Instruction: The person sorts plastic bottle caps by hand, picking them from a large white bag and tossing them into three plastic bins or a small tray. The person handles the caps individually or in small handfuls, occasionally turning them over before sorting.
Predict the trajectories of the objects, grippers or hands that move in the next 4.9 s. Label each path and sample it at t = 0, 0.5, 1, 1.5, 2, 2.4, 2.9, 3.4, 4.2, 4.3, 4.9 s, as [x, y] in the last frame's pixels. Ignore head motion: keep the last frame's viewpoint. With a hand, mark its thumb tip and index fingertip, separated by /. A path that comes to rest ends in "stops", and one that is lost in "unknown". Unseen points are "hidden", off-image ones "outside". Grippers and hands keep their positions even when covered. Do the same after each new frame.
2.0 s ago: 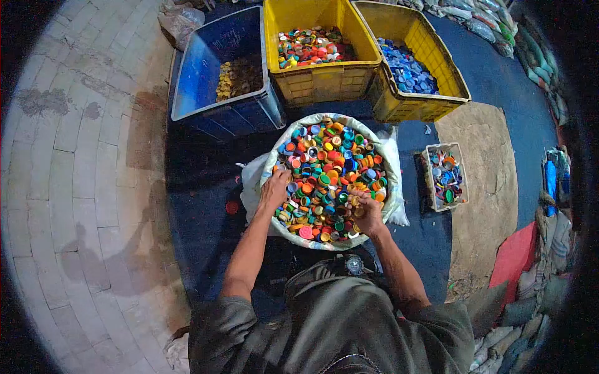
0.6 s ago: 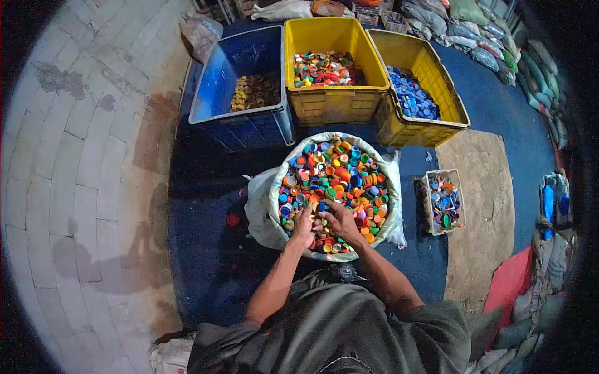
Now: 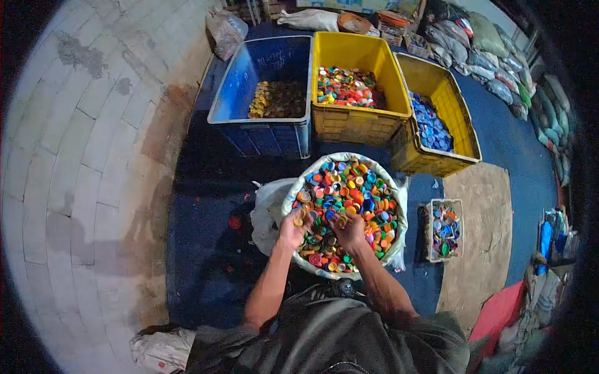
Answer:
handful of dark blue caps: hidden hidden hidden [331, 215] [327, 216] [314, 222] [311, 230] hidden hidden hidden hidden
handful of dark blue caps: hidden hidden hidden hidden hidden hidden hidden [376, 241] [370, 228] [366, 226] [375, 230]
left hand: [299, 209]/[303, 209] [246, 136]/[261, 141] [323, 220]/[315, 208] [331, 217]/[325, 207] [330, 219]/[326, 212] [312, 218]/[313, 214] [315, 215]/[314, 216] [331, 200]/[327, 189] [355, 218]/[356, 217] [356, 220]/[357, 219] [355, 220]/[348, 214]
right hand: [345, 210]/[341, 211] [340, 150]/[331, 147] [374, 226]/[368, 238] [378, 239]/[376, 251] [359, 234]/[367, 231] [358, 234]/[368, 225] [360, 235]/[372, 223] [381, 239]/[378, 233] [358, 231]/[366, 216] [357, 231]/[365, 218] [373, 231]/[374, 226]

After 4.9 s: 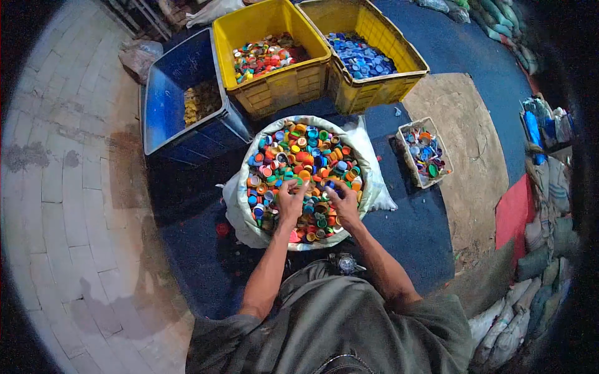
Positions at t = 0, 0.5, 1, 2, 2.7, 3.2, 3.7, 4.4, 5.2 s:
handful of dark blue caps: hidden hidden hidden [313, 164] [320, 154] [353, 85] hidden hidden hidden
handful of dark blue caps: [330, 186] [357, 191] [355, 192] [352, 198] [356, 178] [380, 88] hidden hidden hidden
left hand: [306, 183]/[299, 181] [324, 164]/[315, 147] [326, 166]/[320, 149] [320, 171]/[315, 154] [318, 144]/[327, 145] [344, 66]/[355, 73] [313, 101]/[316, 101] [292, 194]/[284, 189] [303, 186]/[291, 169]
right hand: [328, 189]/[328, 183] [358, 191]/[352, 190] [354, 193]/[351, 191] [352, 196]/[348, 194] [362, 179]/[354, 169] [387, 88]/[386, 88] [386, 123]/[392, 127] [353, 185]/[357, 178] [342, 202]/[345, 193]

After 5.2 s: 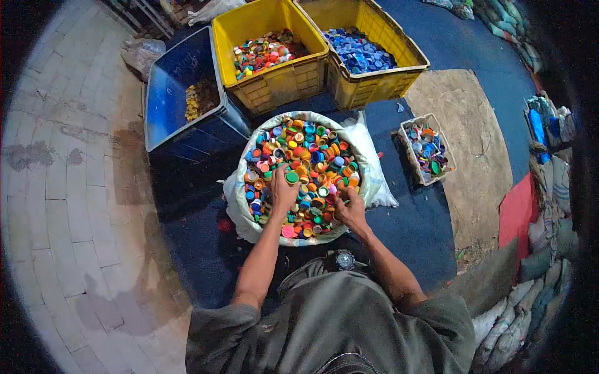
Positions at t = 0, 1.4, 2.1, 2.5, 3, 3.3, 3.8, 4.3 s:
green bottle cap: [291, 177] [293, 192] hidden hidden hidden hidden [293, 190] [288, 189]
left hand: [299, 181]/[287, 164] [296, 200]/[291, 179] [293, 197]/[289, 182] [295, 200]/[291, 183] [295, 200]/[293, 184] [296, 199]/[295, 182] [290, 195]/[294, 185] [295, 192]/[288, 179]
right hand: [338, 197]/[341, 189] [297, 189]/[299, 182] [292, 187]/[291, 184] [296, 186]/[292, 189] [299, 183]/[299, 189] [302, 182]/[303, 192] [301, 180]/[298, 178] [294, 175]/[286, 177]

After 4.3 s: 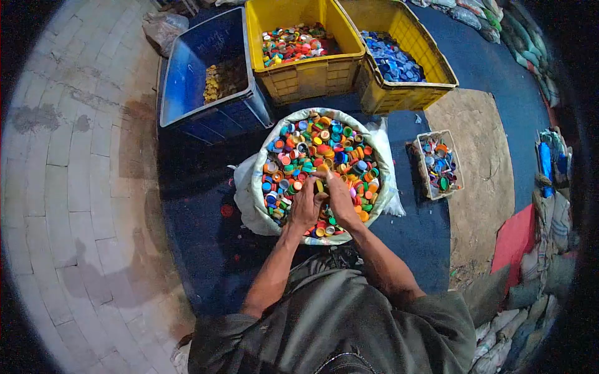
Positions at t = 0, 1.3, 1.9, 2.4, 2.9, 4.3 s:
yellow bottle cap: [319, 186] [309, 191] [306, 193] [307, 192] stops
left hand: [325, 192]/[316, 177] [306, 190]/[307, 182] [302, 187]/[308, 180] [303, 186]/[313, 178] [301, 182]/[314, 180] [299, 177]/[313, 179]
right hand: [326, 175]/[315, 175] [323, 189]/[322, 176] [311, 206]/[315, 187] [307, 205]/[320, 181] [308, 200]/[321, 179] [311, 199]/[319, 177]

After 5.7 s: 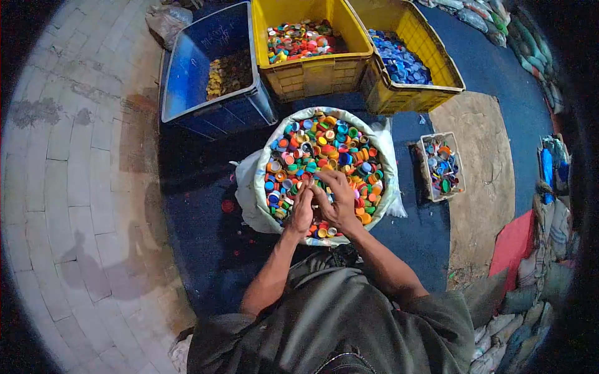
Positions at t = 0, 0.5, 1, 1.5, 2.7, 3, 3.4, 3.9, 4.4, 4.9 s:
green bottle cap: hidden hidden [313, 190] [314, 192] [319, 193] [320, 196] [324, 195] [326, 192] [355, 181] [381, 212]
left hand: [310, 187]/[314, 177] [315, 198]/[312, 181] [309, 194]/[302, 177] [301, 187]/[312, 185] [306, 188]/[318, 182] [308, 190]/[317, 183] [314, 191]/[321, 185] [320, 197]/[321, 185] [307, 185]/[306, 176] [334, 199]/[323, 180]
right hand: [316, 188]/[320, 173] [319, 186]/[312, 179] [320, 187]/[319, 176] [311, 203]/[322, 175] [316, 202]/[333, 177] [316, 204]/[331, 184] [318, 206]/[331, 184] [326, 196]/[336, 185] [354, 178]/[359, 173] [397, 202]/[387, 201]

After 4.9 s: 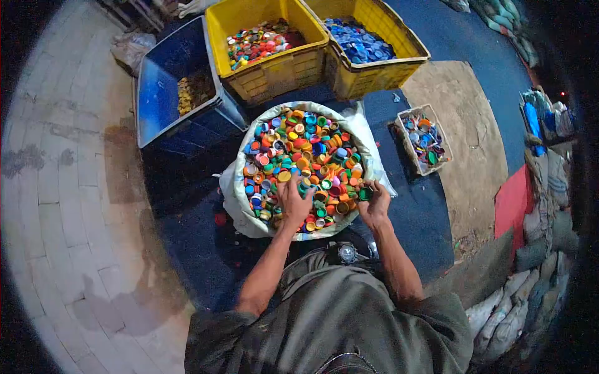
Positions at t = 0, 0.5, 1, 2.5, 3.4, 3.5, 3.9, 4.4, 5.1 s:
green bottle cap: [363, 194] [372, 197] hidden hidden hidden hidden hidden hidden [314, 198]
handful of green caps: hidden [326, 184] [275, 200] [287, 191] [287, 217] [287, 216] [279, 219] [278, 218] [285, 205]
left hand: [313, 190]/[297, 173] [332, 188]/[322, 169] [268, 191]/[273, 190] [294, 191]/[280, 181] [283, 208]/[289, 206] [282, 207]/[288, 205] [275, 210]/[280, 207] [273, 208]/[279, 206] [276, 196]/[285, 192]
right hand: [377, 181]/[367, 181] [377, 187]/[372, 186] [327, 195]/[330, 189] [327, 217]/[336, 200] [321, 220]/[325, 204] [316, 224]/[319, 209] [327, 221]/[329, 212] [322, 225]/[326, 215] [324, 200]/[317, 193]

